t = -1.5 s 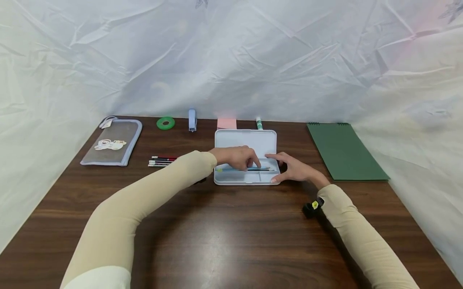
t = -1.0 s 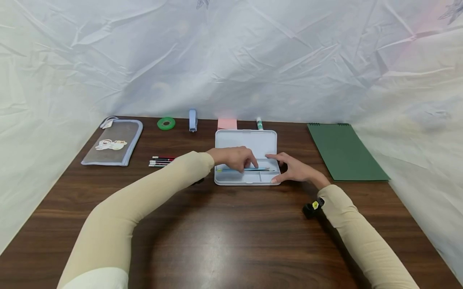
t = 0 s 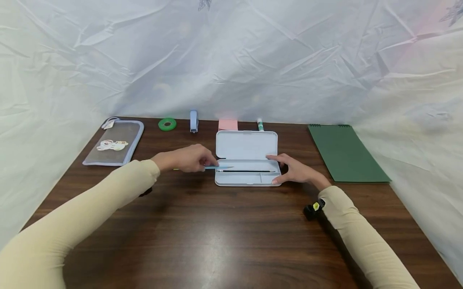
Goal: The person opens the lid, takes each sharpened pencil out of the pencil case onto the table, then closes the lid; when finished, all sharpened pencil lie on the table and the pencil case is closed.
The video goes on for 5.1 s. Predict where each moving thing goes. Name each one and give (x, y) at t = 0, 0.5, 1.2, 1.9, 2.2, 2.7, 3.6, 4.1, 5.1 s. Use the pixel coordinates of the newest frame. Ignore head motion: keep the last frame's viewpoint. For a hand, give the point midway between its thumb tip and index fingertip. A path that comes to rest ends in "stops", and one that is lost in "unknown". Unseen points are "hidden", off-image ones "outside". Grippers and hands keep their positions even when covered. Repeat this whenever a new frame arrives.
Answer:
light blue pencil: (205, 168) (184, 172) (181, 172) stops
black pencil with white end: (245, 171) (245, 171) (245, 171) (245, 171) (245, 171) (245, 171) (245, 171) (242, 168) (185, 175)
left hand: (211, 168) (188, 172) (185, 172) (184, 169) (195, 166) (233, 172) (253, 171) (249, 168) (186, 176)

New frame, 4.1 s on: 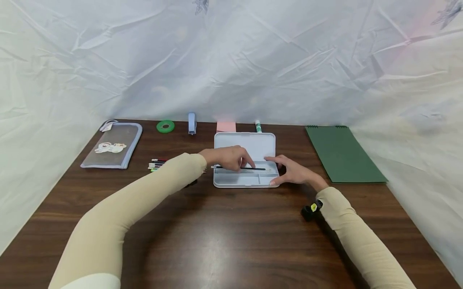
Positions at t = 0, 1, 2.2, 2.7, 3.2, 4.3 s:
black pencil with white end: (241, 169) (183, 176) (177, 174) stops
dark pencil with white end: hidden hidden hidden hidden (243, 175) (206, 175)
left hand: (248, 168) (185, 177) (203, 163) (248, 175) (251, 175) (206, 174)

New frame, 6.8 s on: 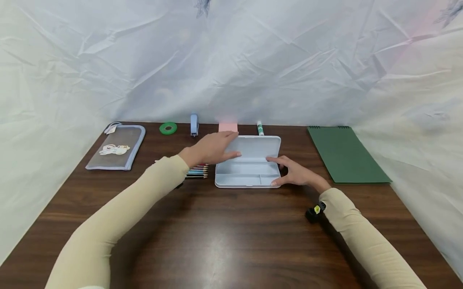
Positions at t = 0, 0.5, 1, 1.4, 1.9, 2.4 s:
white hinged pencil case: (248, 163) (249, 168) (248, 172) stops
left hand: (241, 144) (242, 167) (242, 175) (241, 187) unknown
right hand: (272, 171) (279, 171) (271, 165) (260, 186) stops

